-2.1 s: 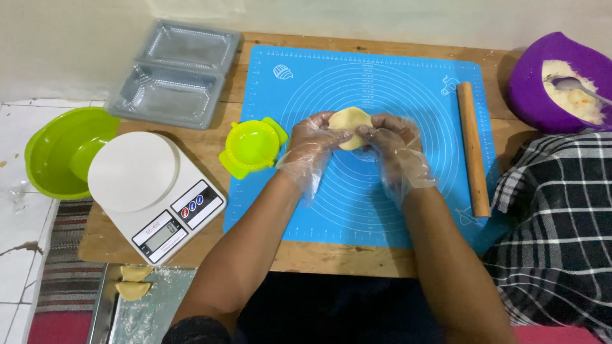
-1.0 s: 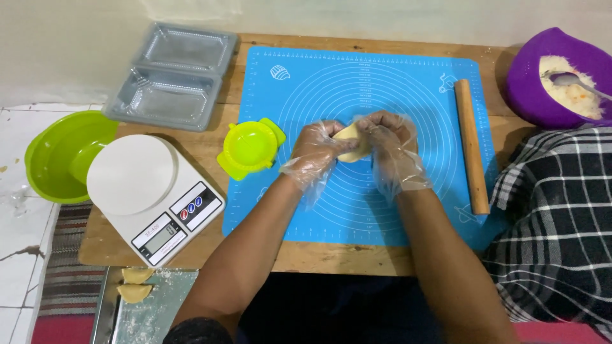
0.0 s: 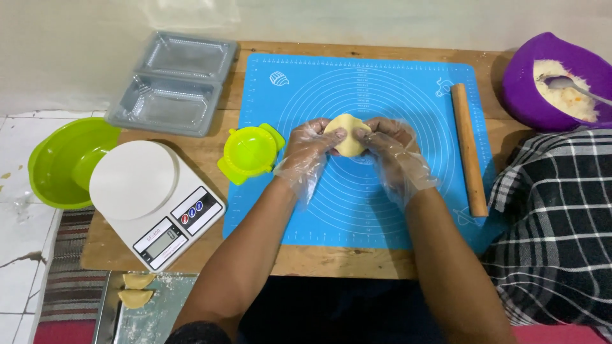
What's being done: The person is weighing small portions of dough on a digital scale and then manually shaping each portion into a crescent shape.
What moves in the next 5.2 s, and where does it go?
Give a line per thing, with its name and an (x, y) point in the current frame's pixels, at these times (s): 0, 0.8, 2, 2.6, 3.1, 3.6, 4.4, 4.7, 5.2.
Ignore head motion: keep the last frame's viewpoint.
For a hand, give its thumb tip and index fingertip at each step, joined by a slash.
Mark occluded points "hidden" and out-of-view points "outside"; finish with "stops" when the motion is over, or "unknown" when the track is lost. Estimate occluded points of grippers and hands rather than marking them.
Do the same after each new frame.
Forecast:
flat round piece of dough: (348, 135) (344, 134) (342, 139) (344, 136) (345, 130) (345, 138) (344, 146) (344, 144) (348, 147)
left hand: (347, 131)/(340, 129) (342, 126)/(333, 123) (346, 131)/(337, 124) (347, 138)/(335, 118) (343, 132)/(332, 116) (351, 139)/(342, 125) (350, 128)/(343, 124) (342, 126)/(337, 128) (351, 143)/(343, 136)
right hand: (357, 128)/(357, 131) (360, 126)/(362, 121) (343, 136)/(350, 127) (351, 135)/(347, 135) (347, 135)/(354, 131) (345, 135)/(352, 130) (343, 142)/(345, 134) (344, 139)/(345, 133) (343, 126)/(348, 129)

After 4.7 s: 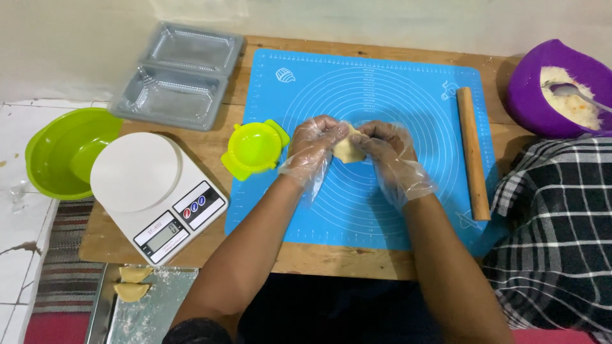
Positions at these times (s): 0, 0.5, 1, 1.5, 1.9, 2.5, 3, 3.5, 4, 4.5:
left hand: (348, 126)/(343, 128) (356, 144)/(348, 136) (355, 143)/(349, 133) (356, 141)/(346, 128) (354, 138)/(347, 124) (348, 124)/(348, 117) (349, 129)/(346, 120) (353, 131)/(346, 121) (348, 134)/(339, 118) (350, 137)/(345, 123)
right hand: (349, 139)/(351, 133) (349, 126)/(354, 129) (364, 127)/(363, 133) (361, 129)/(362, 131) (365, 128)/(364, 134) (348, 140)/(353, 121) (351, 141)/(358, 125) (358, 131)/(364, 126) (347, 140)/(352, 130) (354, 129)/(356, 132)

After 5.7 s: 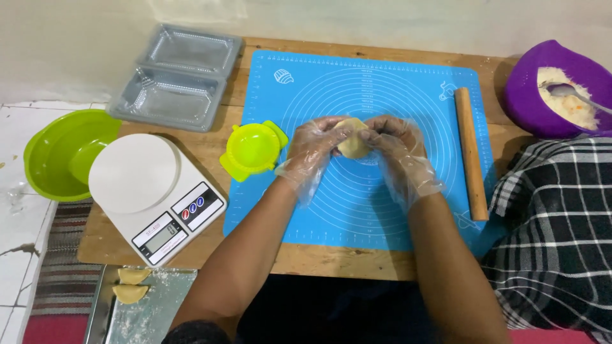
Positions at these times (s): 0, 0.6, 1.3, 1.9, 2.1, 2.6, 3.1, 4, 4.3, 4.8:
flat round piece of dough: (352, 138) (348, 135) (353, 126) (360, 123) (356, 123) (353, 130) (349, 139) (353, 124) (354, 120) (369, 145)
left hand: (353, 129)/(349, 119) (344, 124)/(337, 118) (347, 128)/(339, 113) (355, 135)/(342, 112) (350, 135)/(340, 113) (352, 131)/(342, 119) (347, 139)/(343, 127) (343, 114)/(337, 105) (356, 114)/(351, 93) (360, 129)/(363, 115)
right hand: (352, 131)/(357, 129) (359, 137)/(360, 127) (357, 131)/(363, 126) (353, 144)/(359, 131) (354, 142)/(364, 125) (354, 131)/(357, 131) (360, 126)/(358, 134) (377, 124)/(372, 126) (477, 124)/(473, 122) (467, 168)/(483, 155)

